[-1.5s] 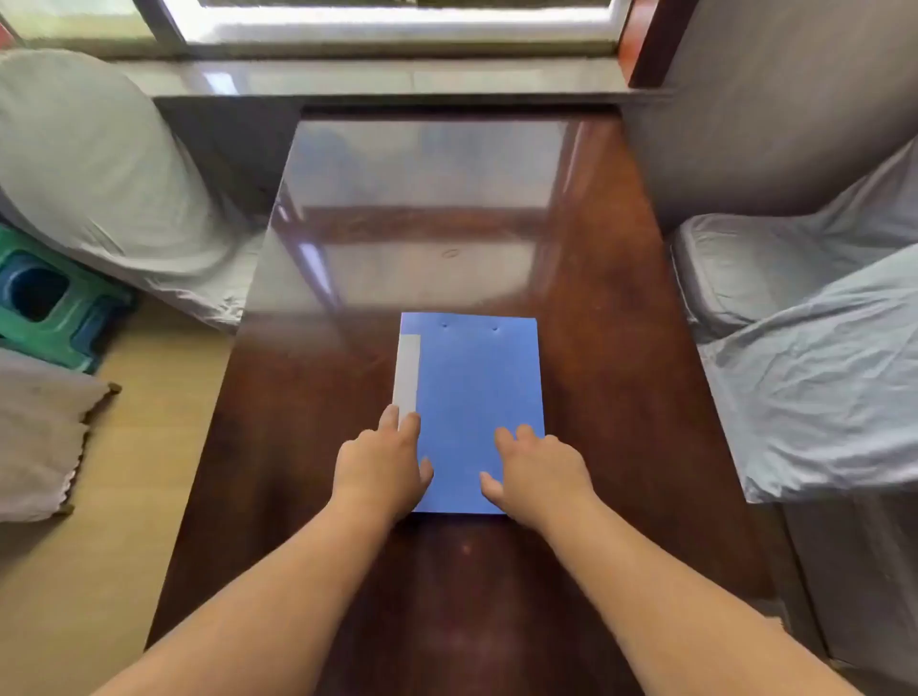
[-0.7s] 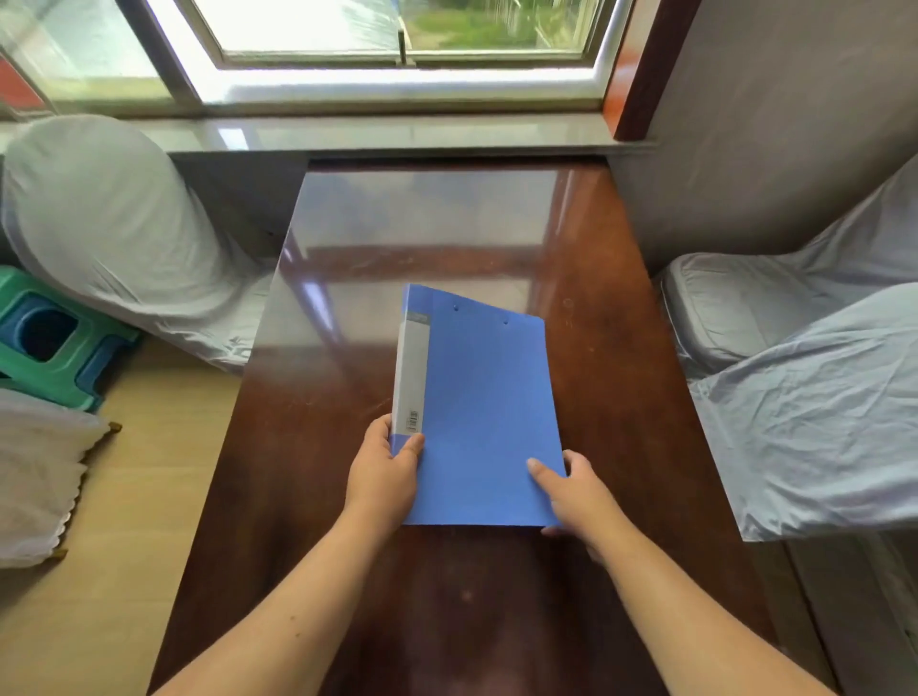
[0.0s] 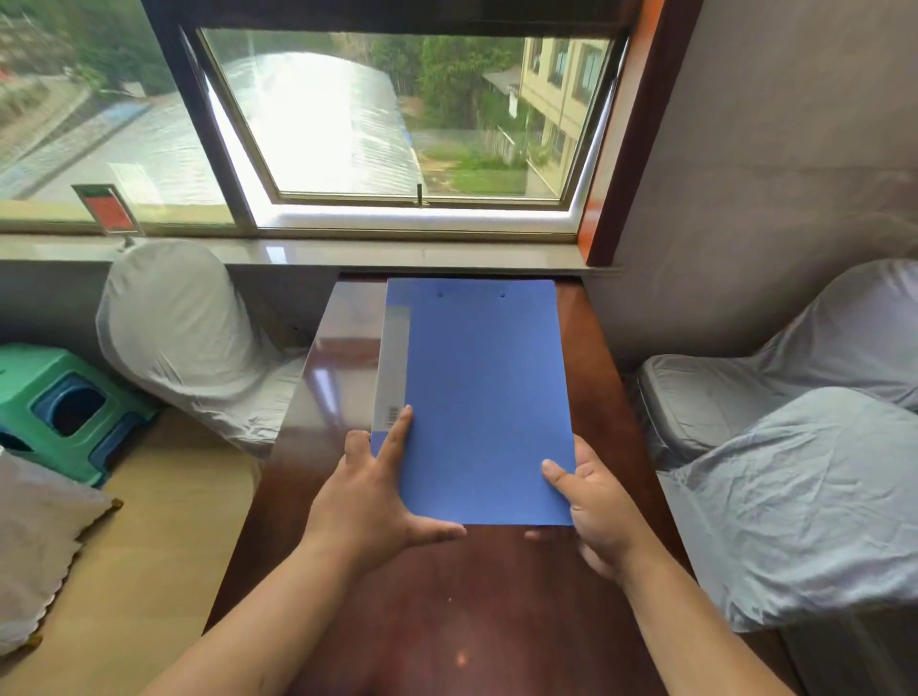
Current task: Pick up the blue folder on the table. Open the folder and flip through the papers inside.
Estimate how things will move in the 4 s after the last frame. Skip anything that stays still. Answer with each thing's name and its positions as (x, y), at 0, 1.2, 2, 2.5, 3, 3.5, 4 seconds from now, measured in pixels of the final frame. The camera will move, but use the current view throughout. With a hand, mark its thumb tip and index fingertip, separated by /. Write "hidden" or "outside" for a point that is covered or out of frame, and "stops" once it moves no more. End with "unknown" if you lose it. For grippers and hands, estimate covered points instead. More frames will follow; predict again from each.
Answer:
blue folder: (475, 402) (381, 364) (399, 367) (392, 374) (398, 368) (410, 355) (406, 357)
orange-banded menu sheet: hidden (488, 366) (493, 368) (481, 365) (489, 359) (495, 349) (487, 352)
left hand: (466, 537)/(402, 402) (331, 452)/(367, 502) (408, 453)/(394, 417) (498, 491)/(483, 458) (477, 487)/(483, 463) (453, 473)/(483, 434) (467, 463)/(481, 447)
right hand: (543, 463)/(532, 433) (554, 430)/(544, 408) (554, 432)/(545, 410) (558, 420)/(540, 411) (566, 414)/(546, 406) (574, 405)/(549, 397) (568, 409)/(540, 403)

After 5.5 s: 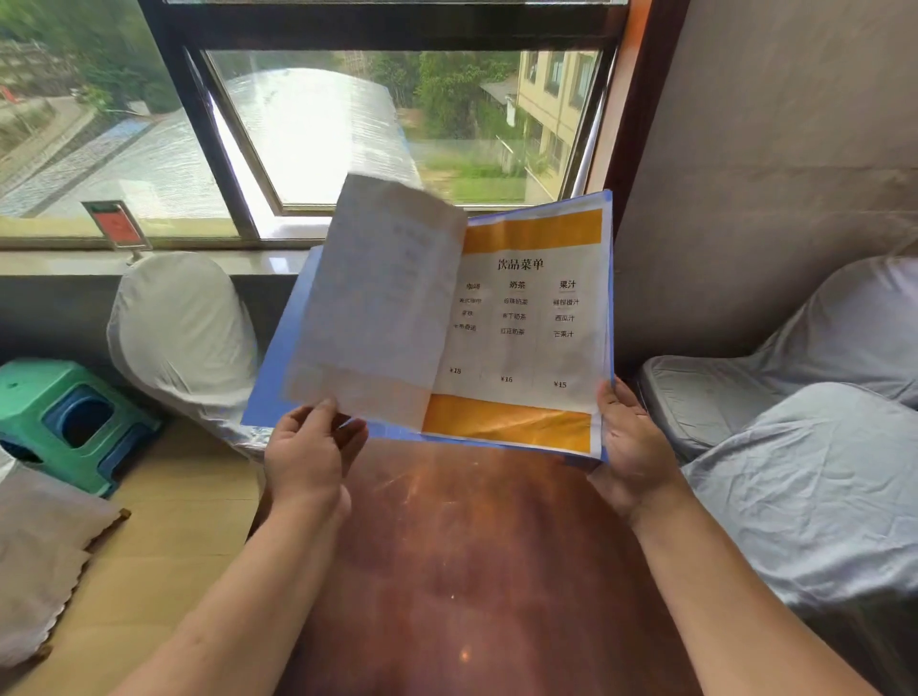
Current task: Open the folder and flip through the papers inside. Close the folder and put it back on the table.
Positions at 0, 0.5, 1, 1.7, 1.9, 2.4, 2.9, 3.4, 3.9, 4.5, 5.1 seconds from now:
blue folder: (438, 333) (422, 332) (401, 338) (409, 343) (416, 333) (427, 326) (403, 332) (407, 332) (416, 325) (420, 324) (400, 326)
orange-banded menu sheet: (380, 304) (373, 330) (342, 338) (354, 342) (356, 325) hidden hidden hidden hidden hidden hidden
orange-banded menu sheet: (519, 330) (507, 332) (484, 331) (491, 332) (490, 322) (362, 324) (345, 330) (348, 332) (351, 317) hidden hidden
menu sheet with drink pictures and blank back: hidden hidden hidden hidden (539, 395) (520, 328) (498, 321) (500, 326) (476, 318) (359, 322) (341, 324)
left hand: (330, 401)/(325, 407) (334, 403)/(308, 411) (545, 473)/(537, 405) (503, 450)/(497, 448) (441, 405)/(443, 414) (302, 414)/(299, 420) (538, 468)/(526, 388) (539, 465)/(534, 422) (434, 401)/(427, 417) (317, 412)/(319, 443) (303, 401)/(293, 411)
right hand: (598, 381)/(573, 369) (586, 381)/(563, 370) (567, 382)/(534, 373) (582, 387)/(554, 376) (588, 380)/(561, 366) (598, 381)/(571, 365) (577, 387)/(545, 371) (585, 380)/(556, 370) (595, 379)/(565, 367) stops

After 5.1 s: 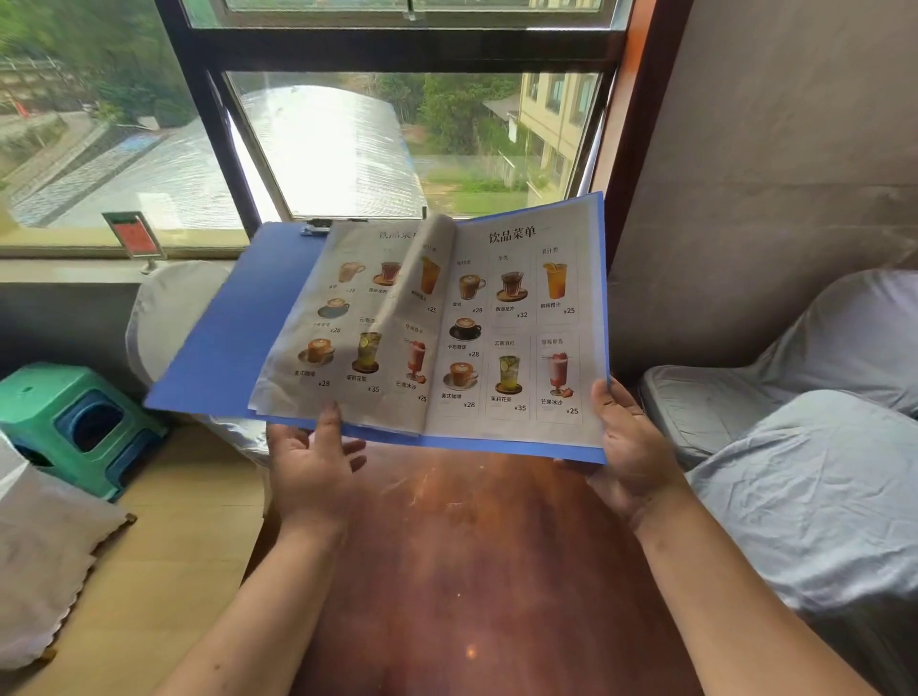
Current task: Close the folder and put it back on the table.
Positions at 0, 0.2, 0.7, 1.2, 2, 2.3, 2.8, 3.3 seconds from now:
blue folder: (416, 327) (424, 325) (487, 298) (487, 338) (518, 639) (520, 695) outside outside
menu sheet with drink pictures and blank back: (361, 324) (381, 311) hidden hidden hidden hidden hidden hidden
left hand: (326, 395)/(315, 406) (392, 405)/(370, 374) (435, 428)/(398, 354) (410, 407)/(394, 400) outside outside outside outside
right hand: (598, 383)/(572, 367) (583, 387)/(557, 374) (575, 375)/(563, 355) (576, 382)/(552, 369) outside outside outside outside

